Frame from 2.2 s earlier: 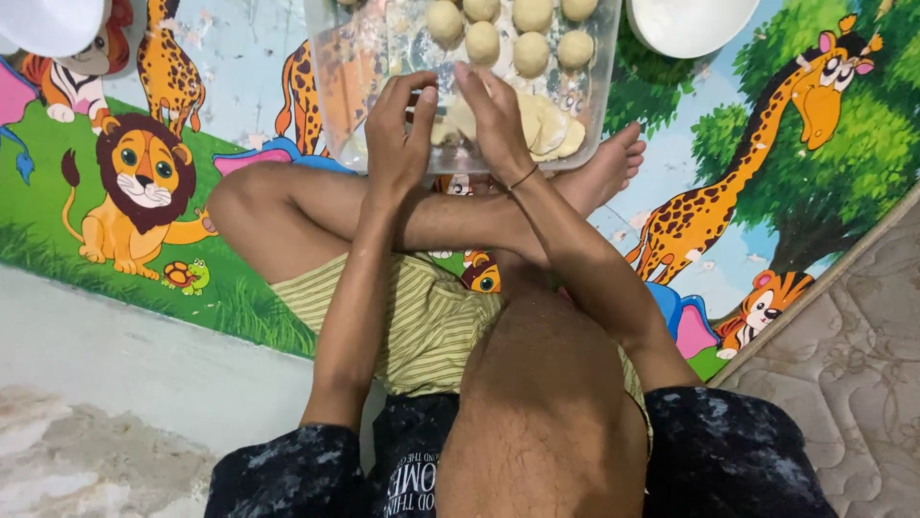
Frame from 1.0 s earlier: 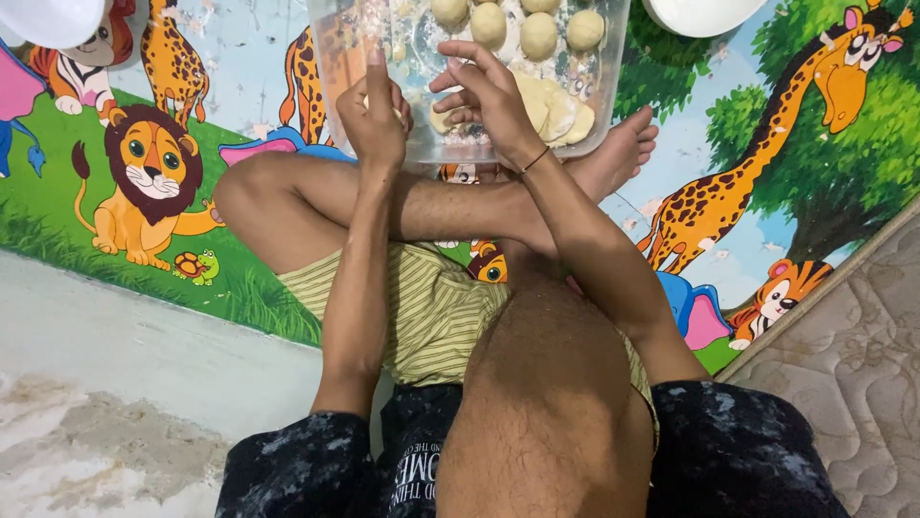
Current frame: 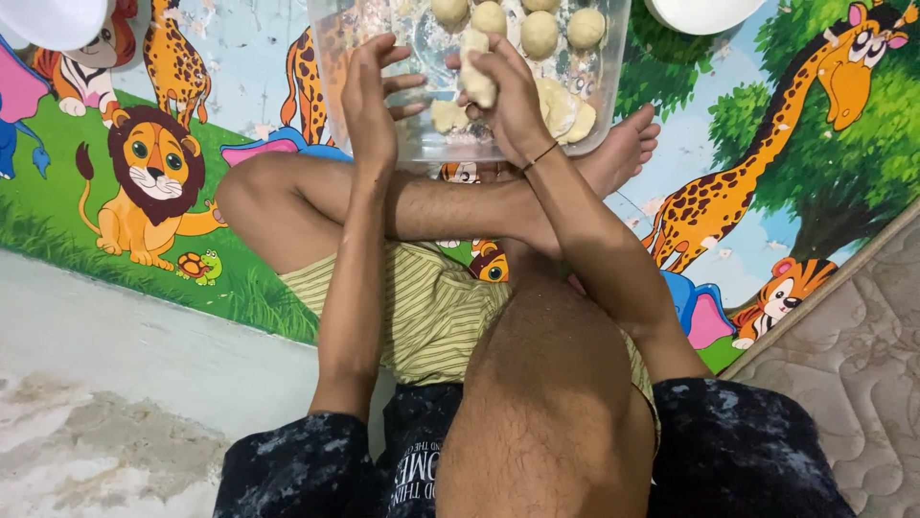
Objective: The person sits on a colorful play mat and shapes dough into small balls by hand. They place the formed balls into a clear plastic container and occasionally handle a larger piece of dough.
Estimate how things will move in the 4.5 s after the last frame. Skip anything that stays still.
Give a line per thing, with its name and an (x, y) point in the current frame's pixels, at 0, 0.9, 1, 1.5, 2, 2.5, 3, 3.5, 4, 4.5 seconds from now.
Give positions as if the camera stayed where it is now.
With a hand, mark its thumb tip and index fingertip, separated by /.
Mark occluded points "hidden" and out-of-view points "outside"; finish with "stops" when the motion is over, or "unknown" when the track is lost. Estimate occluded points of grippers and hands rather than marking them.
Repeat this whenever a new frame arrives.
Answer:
pale dough piece: (476, 72) (496, 111) (491, 114) (419, 69) (397, 87) (375, 89) (460, 48) (479, 70) (498, 107) (396, 67)
left hand: (366, 55)/(393, 38) (415, 63)/(422, 52) (419, 62)/(426, 54) (449, 81)/(418, 32) (383, 55)/(401, 55) (396, 53)/(389, 104) (363, 76)/(424, 44) (400, 57)/(418, 56) (413, 60)/(427, 63) (421, 60)/(412, 42)
right hand: (472, 57)/(464, 39) (490, 35)/(500, 99) (482, 43)/(503, 107) (500, 47)/(440, 31) (474, 48)/(442, 54) (461, 58)/(441, 62) (445, 70)/(457, 31) (461, 63)/(459, 34) (488, 49)/(493, 101) (484, 64)/(445, 32)

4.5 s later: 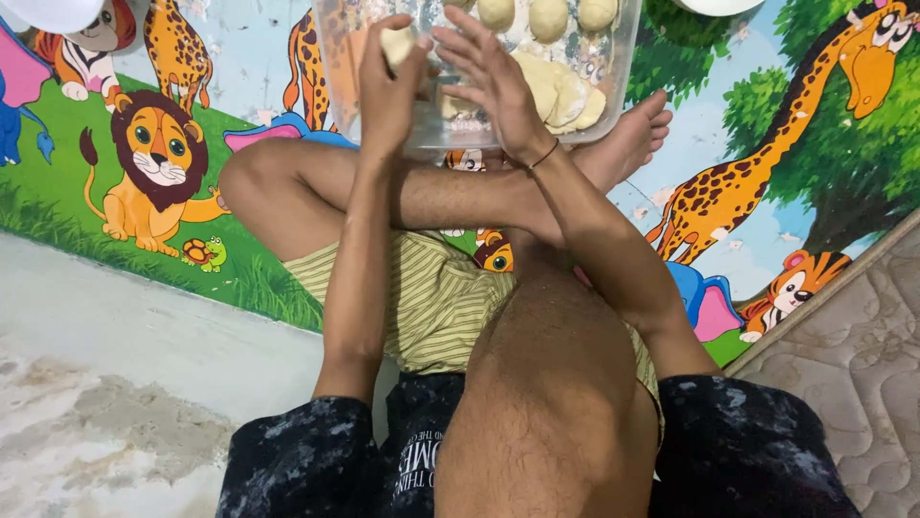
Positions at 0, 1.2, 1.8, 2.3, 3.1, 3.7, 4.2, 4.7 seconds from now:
pale dough piece: (398, 49) (430, 43) (458, 61) (495, 62) (486, 62) (386, 73) (388, 89) (470, 75)
left hand: (424, 42)/(415, 23) (361, 44)/(429, 17) (396, 62)/(443, 51) (425, 52)/(427, 39) (430, 52)/(434, 31) (359, 36)/(383, 49) (390, 41)/(393, 90) (448, 99)/(468, 54)
right hand: (489, 45)/(449, 11) (440, 70)/(448, 14) (463, 42)/(451, 14) (492, 24)/(490, 22) (516, 23)/(474, 35) (484, 28)/(449, 40) (467, 42)/(450, 53) (470, 32)/(428, 43)

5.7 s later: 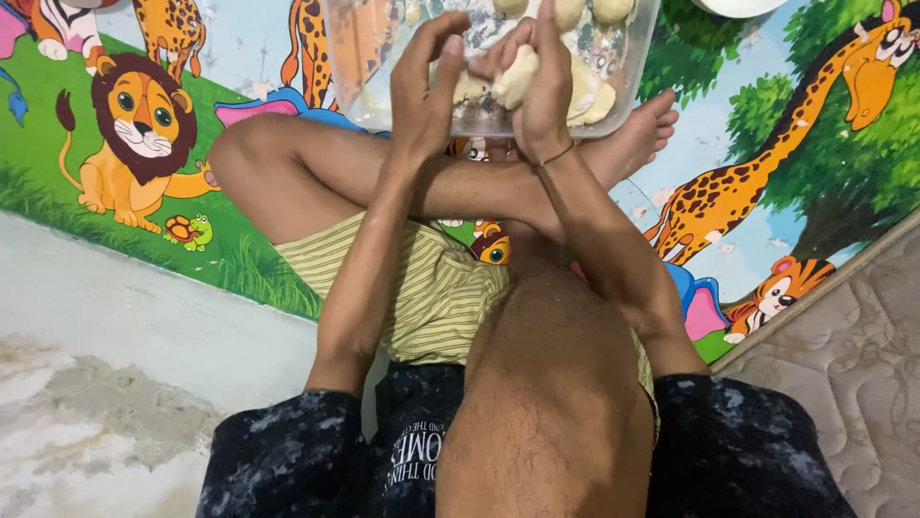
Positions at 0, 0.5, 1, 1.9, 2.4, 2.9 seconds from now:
left hand: (455, 49)/(467, 18) (422, 50)/(363, 22) (314, 41)/outside (417, 48)/(425, 36) (445, 65)/(455, 70) (379, 42)/outside
right hand: (549, 10)/(506, 66) (423, 81)/(397, 20) (402, 164)/(368, 126) (494, 59)/outside (435, 104)/(449, 68) (638, 120)/(561, 42)

